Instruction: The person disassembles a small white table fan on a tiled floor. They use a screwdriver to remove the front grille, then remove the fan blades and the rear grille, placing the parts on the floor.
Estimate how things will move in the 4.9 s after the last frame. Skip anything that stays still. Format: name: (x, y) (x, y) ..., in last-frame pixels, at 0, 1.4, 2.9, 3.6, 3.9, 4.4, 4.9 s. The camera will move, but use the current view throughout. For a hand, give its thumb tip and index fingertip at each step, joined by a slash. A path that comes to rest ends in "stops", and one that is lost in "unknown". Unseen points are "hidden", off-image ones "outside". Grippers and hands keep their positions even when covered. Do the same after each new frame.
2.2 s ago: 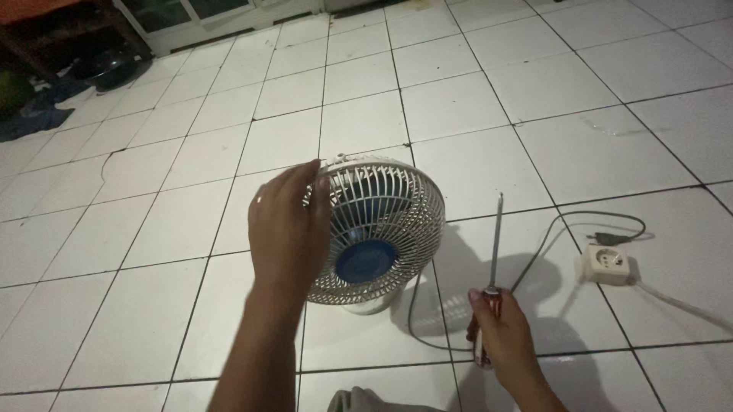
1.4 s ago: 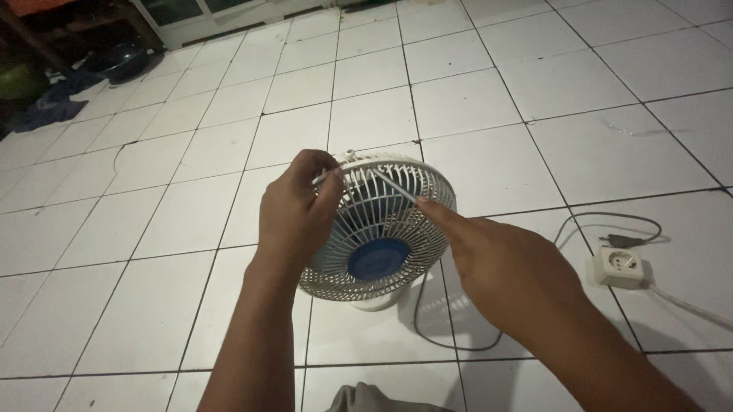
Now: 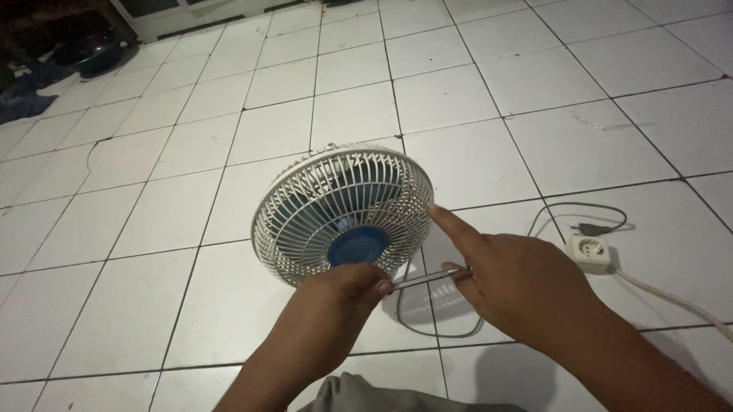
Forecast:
screwdriver with flag-pattern handle: (452, 274) (545, 323) (431, 308) (416, 302) (405, 311) (476, 200) (534, 81)
left hand: (388, 288)/(388, 288) (411, 341)/(413, 356) (323, 159)/(320, 149) (321, 161)/(322, 148) (319, 160)/(322, 151) (325, 163)/(326, 150) (326, 168)/(330, 156)
right hand: (454, 281)/(443, 206) (454, 344)/(446, 327) (391, 244)/(388, 201) (370, 235)/(368, 190) (363, 238)/(365, 194) (403, 172)/(396, 165) (444, 139)/(414, 130)

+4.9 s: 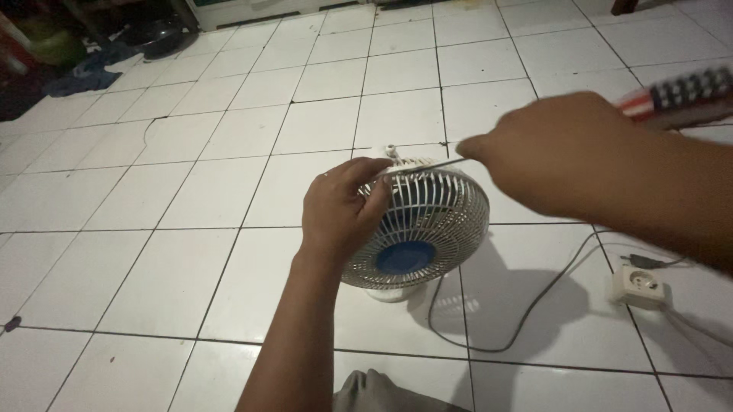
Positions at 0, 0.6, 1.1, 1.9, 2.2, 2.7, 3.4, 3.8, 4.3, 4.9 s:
screwdriver with flag-pattern handle: (624, 110) (423, 185) (626, 325) (582, 291) (580, 253) (576, 100) (595, 125) (588, 188) (470, 218) (526, 299)
white front grille with blue center: (408, 236) (411, 238) (414, 240) (411, 238) (408, 235) (411, 241) (416, 247) (415, 251) (414, 259) (420, 310)
white table fan body with rear grille: (404, 215) (404, 219) (409, 219) (400, 220) (400, 217) (398, 214) (387, 212) (389, 214) (376, 228) (376, 228)
left hand: (387, 177)/(391, 165) (389, 170)/(390, 159) (390, 170)/(391, 159) (417, 229)/(375, 149) (413, 233)/(384, 154) (408, 248)/(392, 161) (409, 261)/(380, 201) (405, 263)/(375, 214) (423, 261)/(393, 217) (403, 233)/(379, 244)
right hand: (514, 160)/(479, 146) (457, 236)/(447, 189) (491, 257)/(468, 199) (464, 230)/(450, 175) (465, 226)/(456, 172) (489, 187)/(479, 163) (454, 189)/(454, 181) (444, 211)/(446, 203) (445, 224)/(459, 200) (475, 225)/(478, 220)

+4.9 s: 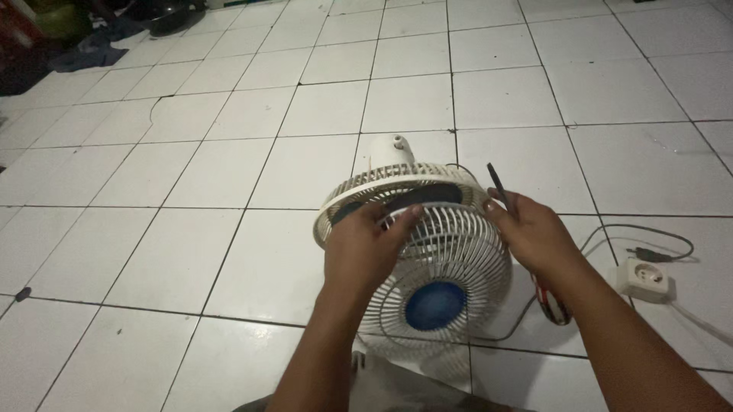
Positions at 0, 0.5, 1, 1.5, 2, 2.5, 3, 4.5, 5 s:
screwdriver with flag-pattern handle: (536, 275) (520, 255) (579, 297) (557, 270) (567, 302) (627, 386) (633, 400) (653, 391) (653, 391)
white front grille with blue center: (433, 284) (439, 287) (531, 302) (562, 227) (539, 277) (524, 276) (526, 279) (547, 281) (547, 281)
blue fan blades: (399, 208) (399, 208) (399, 208) (399, 208) (399, 208) (399, 208) (399, 208) (399, 208) (412, 216)
left hand: (422, 207)/(396, 219) (413, 281)/(385, 282) (381, 263)/(375, 260) (399, 276)/(391, 272) (436, 304)/(413, 280) (484, 349)/(466, 299) (482, 347)/(477, 313) (420, 261)/(411, 262) (409, 212)/(400, 211)
right hand: (490, 203)/(490, 200) (488, 267)/(497, 263) (551, 345)/(598, 325) (541, 291)/(571, 290) (543, 342)/(577, 343) (605, 309)/(601, 307) (648, 342)/(646, 361) (484, 284)/(488, 278) (409, 230)/(382, 225)

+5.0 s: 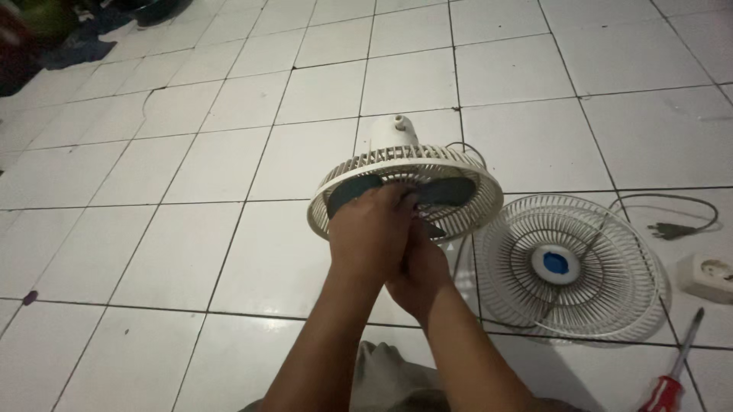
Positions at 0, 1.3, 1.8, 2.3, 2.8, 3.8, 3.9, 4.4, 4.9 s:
white table fan body with rear grille: (403, 185) (401, 189) (400, 188) (402, 192) (401, 193) (414, 174) (421, 175) (420, 171) (423, 164)
blue fan blades: (410, 199) (405, 201) (406, 200) (403, 203) (401, 205) (425, 181) (432, 182) (437, 173) (434, 171)
small blue blade cap: hidden (404, 215) (403, 212) (402, 215) (404, 218) (435, 190) (439, 187) (442, 179) (442, 179)
left hand: (412, 197)/(403, 196) (388, 200)/(377, 201) (389, 201)/(378, 198) (386, 205)/(375, 201) (382, 206)/(372, 192) (419, 213)/(407, 219) (438, 208)/(425, 215) (433, 185)/(416, 191) (433, 188)/(420, 191)
right hand: (412, 215)/(385, 211) (415, 211)/(399, 223) (412, 209)/(397, 222) (406, 209)/(396, 227) (400, 223)/(404, 225) (420, 187)/(412, 202) (422, 185)/(418, 198) (429, 183)/(432, 201) (446, 185)/(446, 198)

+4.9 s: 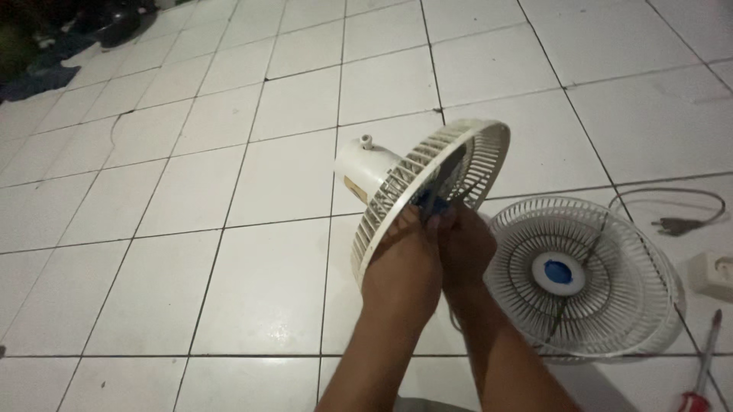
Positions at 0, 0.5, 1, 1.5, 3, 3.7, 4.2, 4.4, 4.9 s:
white table fan body with rear grille: (415, 192) (417, 200) (407, 201) (409, 212) (399, 219) stops
blue fan blades: (427, 197) (429, 207) (421, 210) (422, 223) (408, 229) (405, 225) (407, 229) stops
small blue blade cap: (438, 205) (440, 215) (430, 217) (430, 244) (416, 250) (410, 250) (414, 251) stops
left hand: (430, 222)/(415, 223) (439, 219)/(424, 217) (420, 232)/(399, 221) (410, 246)/(388, 224) (389, 253)/(370, 239) (379, 254)/(360, 235) stops
right hand: (441, 209)/(442, 221) (434, 214)/(443, 214) (414, 221)/(427, 223) (428, 233)/(414, 241) (411, 255)/(423, 247) (409, 254)/(429, 228) (422, 247)/(429, 239) (414, 258)/(437, 231) (415, 260)/(438, 234)

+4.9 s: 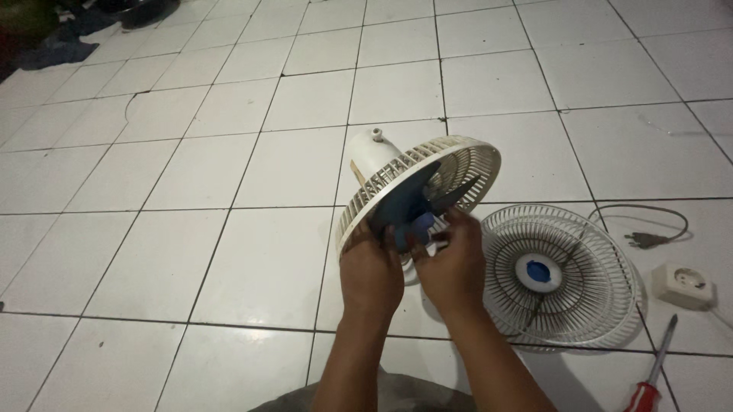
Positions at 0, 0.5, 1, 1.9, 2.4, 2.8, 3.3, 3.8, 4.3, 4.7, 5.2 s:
blue fan blades: (415, 212) (412, 212) (415, 212) (415, 207) (416, 199) (415, 204) (410, 200) (414, 206) (433, 198) stops
small blue blade cap: (424, 222) (423, 224) (429, 224) (428, 221) (437, 201) (441, 208) (536, 260) (556, 276) stops
left hand: (390, 230)/(373, 211) (389, 228)/(377, 215) (390, 229)/(374, 217) (393, 236)/(370, 204) (377, 226)/(375, 196) (366, 228)/(366, 197) (362, 232)/(355, 202) (380, 246)/(357, 237) (431, 175)/(429, 148) (436, 173)/(432, 159) (438, 172)/(429, 163)
right hand: (420, 235)/(441, 215) (417, 232)/(436, 212) (416, 226)/(430, 214) (421, 227)/(428, 204) (426, 212)/(436, 186) (427, 218)/(441, 198) (535, 256)/(544, 247) (432, 216)/(432, 209) (409, 213)/(414, 205) (403, 212)/(409, 200) (430, 192)/(407, 199)

